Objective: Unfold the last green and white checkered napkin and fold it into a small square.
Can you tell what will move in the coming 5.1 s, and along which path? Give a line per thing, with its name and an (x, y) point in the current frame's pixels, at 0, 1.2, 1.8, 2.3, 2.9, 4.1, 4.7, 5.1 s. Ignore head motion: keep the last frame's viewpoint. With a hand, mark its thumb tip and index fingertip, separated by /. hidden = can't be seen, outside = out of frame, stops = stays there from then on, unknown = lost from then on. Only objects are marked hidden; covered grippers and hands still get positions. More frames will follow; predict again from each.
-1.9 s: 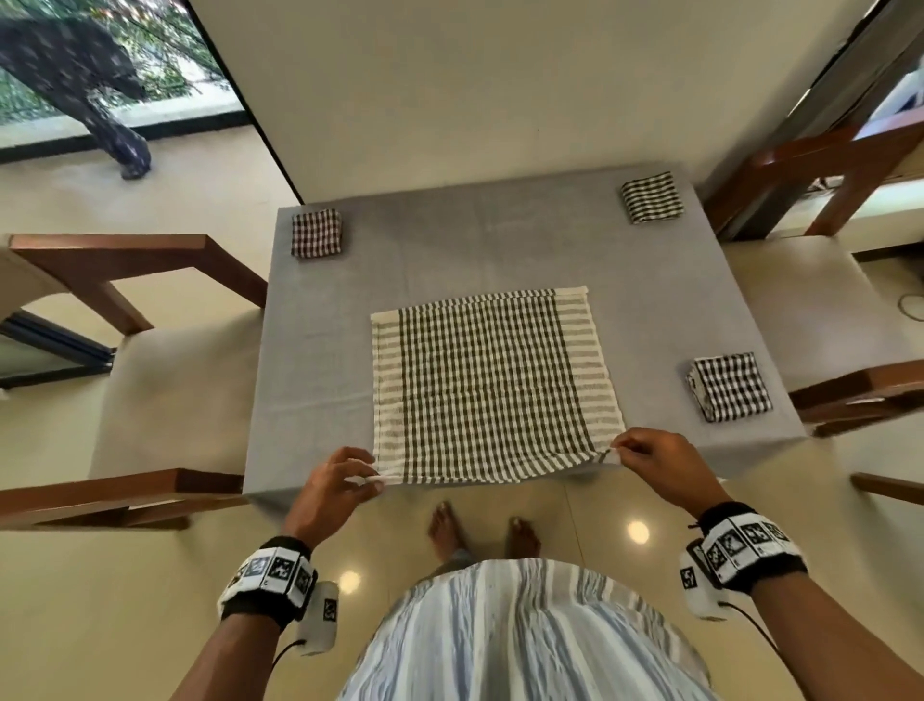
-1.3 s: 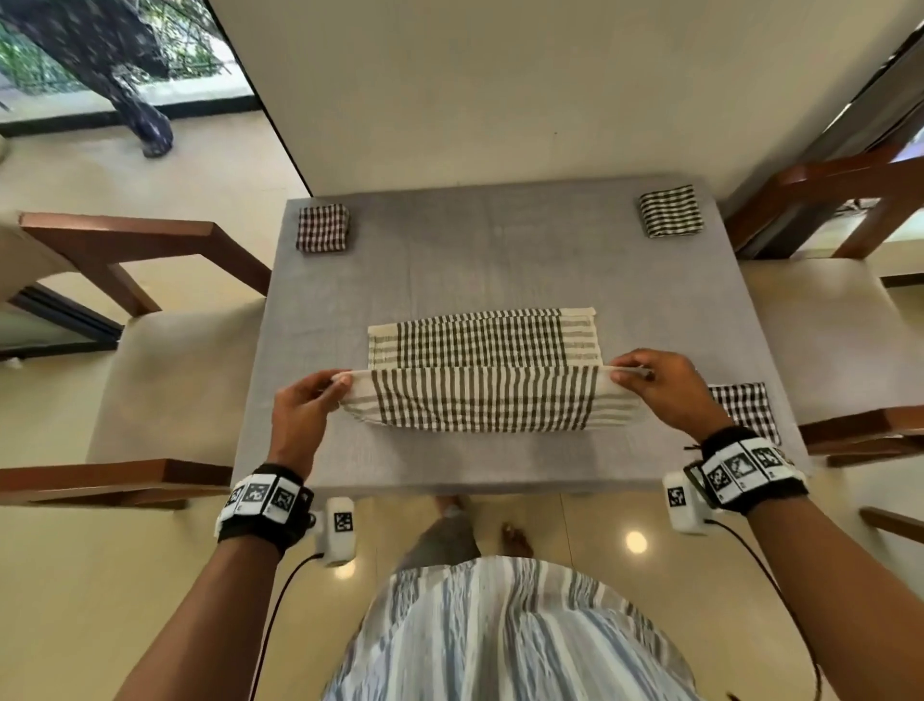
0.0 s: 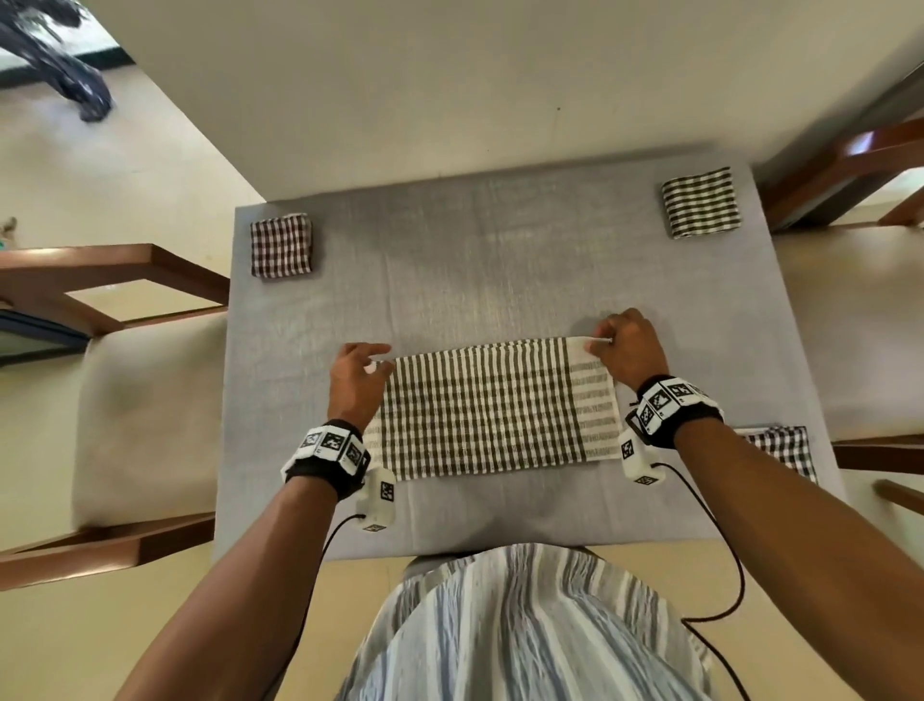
green and white checkered napkin: (491, 408) (514, 377) (574, 127) (493, 322) (476, 445) (497, 387) stops
left hand: (389, 361)/(389, 349) (509, 265)/(504, 249) outside (425, 371)/(423, 358) (405, 549)/(408, 537) (450, 326)/(448, 321) (452, 318)/(449, 314) (457, 329)/(453, 302)
right hand: (592, 346)/(599, 342) (589, 336)/(585, 330) outside (556, 376)/(547, 369) (504, 545)/(499, 544) (546, 338)/(542, 336) (542, 328)/(547, 328) (554, 337)/(555, 315)

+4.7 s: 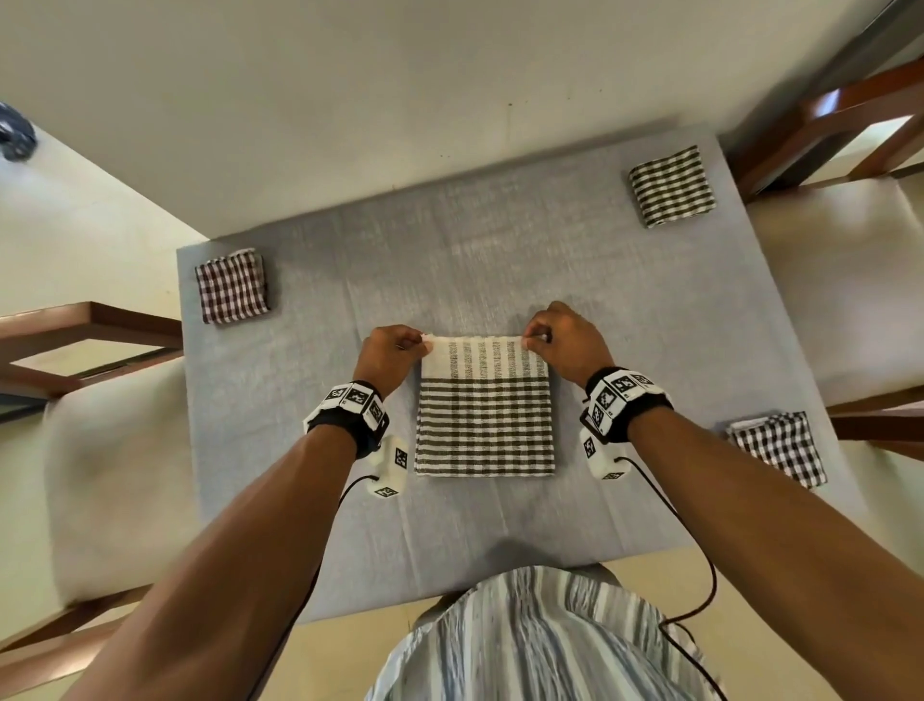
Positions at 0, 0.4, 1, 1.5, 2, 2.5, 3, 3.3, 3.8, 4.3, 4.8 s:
green and white checkered napkin: (485, 408) (485, 407) (483, 405) (482, 404) (484, 407) (482, 409) (482, 409) (487, 442) (487, 431) (487, 424) (489, 416)
left hand: (427, 344)/(424, 339) (434, 358)/(426, 329) (470, 441)/(454, 400) (466, 424)/(452, 384) (463, 425)/(446, 385) (437, 481)/(438, 436) (435, 505)/(439, 449) (437, 492)/(443, 472) (441, 440)/(440, 420) (433, 416)/(421, 389) (473, 437)/(471, 393)
right hand: (524, 342)/(529, 341) (537, 352)/(536, 328) (486, 442)/(499, 398) (485, 427)/(496, 384) (496, 427)/(522, 384) (492, 492)/(490, 461) (491, 475)/(493, 467) (502, 496)/(504, 492) (498, 411)/(496, 405) (497, 389)/(500, 386) (489, 436)/(482, 391)

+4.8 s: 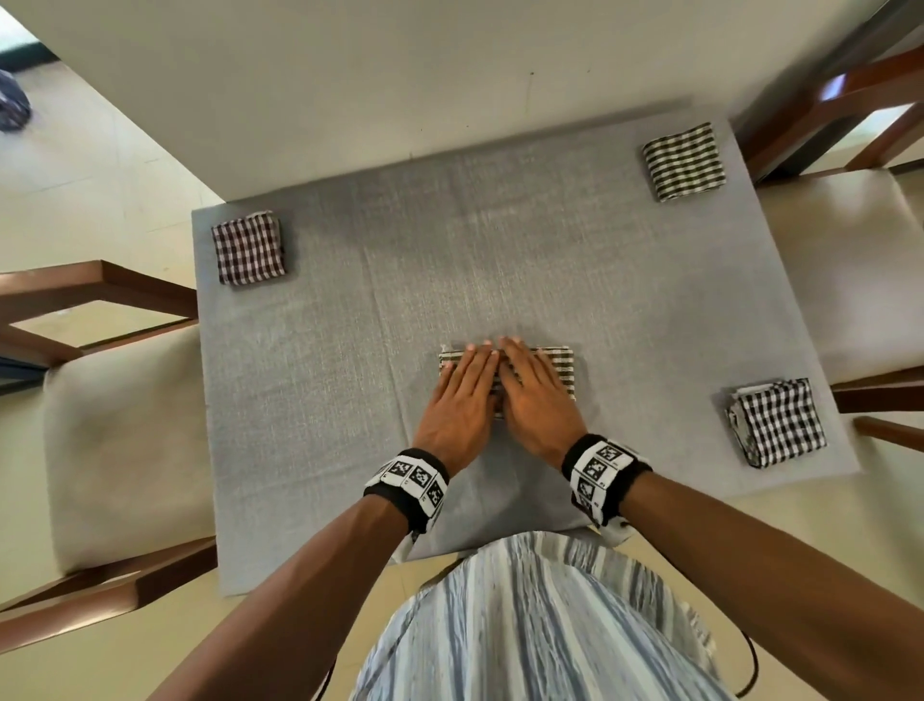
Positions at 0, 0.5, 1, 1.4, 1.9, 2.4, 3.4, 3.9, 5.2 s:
green and white checkered napkin: (505, 376) (503, 382) (501, 379) (511, 383) (503, 388) (503, 424) (515, 439) (580, 363) (555, 366)
left hand: (490, 395)/(489, 353) (489, 398)/(475, 353) (491, 398)/(475, 351) (493, 401)/(476, 350) (451, 432)/(454, 390) (477, 482)/(466, 395) (510, 419)/(521, 409) (544, 398)/(541, 346) (519, 394)/(525, 376)
right hand: (505, 396)/(498, 352) (514, 395)/(537, 348) (508, 397)/(527, 352) (557, 356)/(576, 319) (523, 382)/(532, 353) (513, 418)/(512, 366) (534, 410)/(537, 385) (604, 334)/(611, 330) (533, 392)/(532, 362)

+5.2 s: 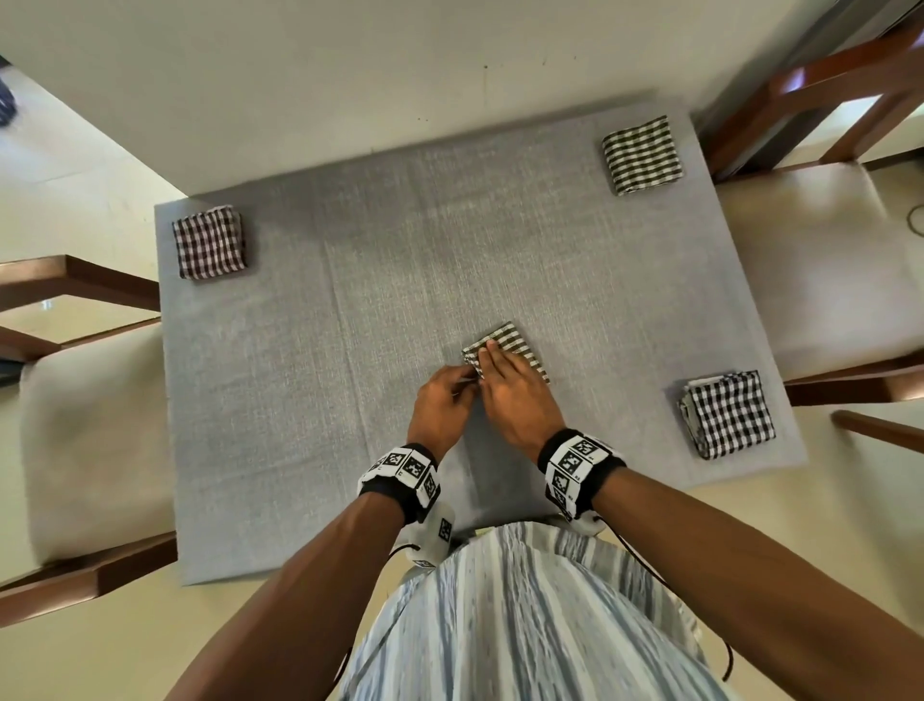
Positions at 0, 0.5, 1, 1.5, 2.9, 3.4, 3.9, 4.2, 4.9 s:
green and white checkered napkin: (508, 358) (504, 356) (509, 358) (505, 363) (504, 366) (451, 400) (303, 464) (245, 509) (227, 515)
left hand: (472, 386)/(479, 369) (475, 376)/(470, 361) (474, 378)/(480, 367) (496, 363)/(487, 328) (500, 384)/(485, 341) (447, 423)/(417, 383) (312, 484)/(261, 472) (249, 536)/(198, 533) (239, 562)/(187, 552)
right hand: (486, 384)/(487, 355) (494, 383)/(501, 356) (491, 395)/(488, 349) (516, 358)/(522, 316) (507, 379)/(505, 337) (467, 434)/(479, 385) (333, 481)/(317, 430) (279, 518)/(257, 471) (264, 527)/(239, 474)

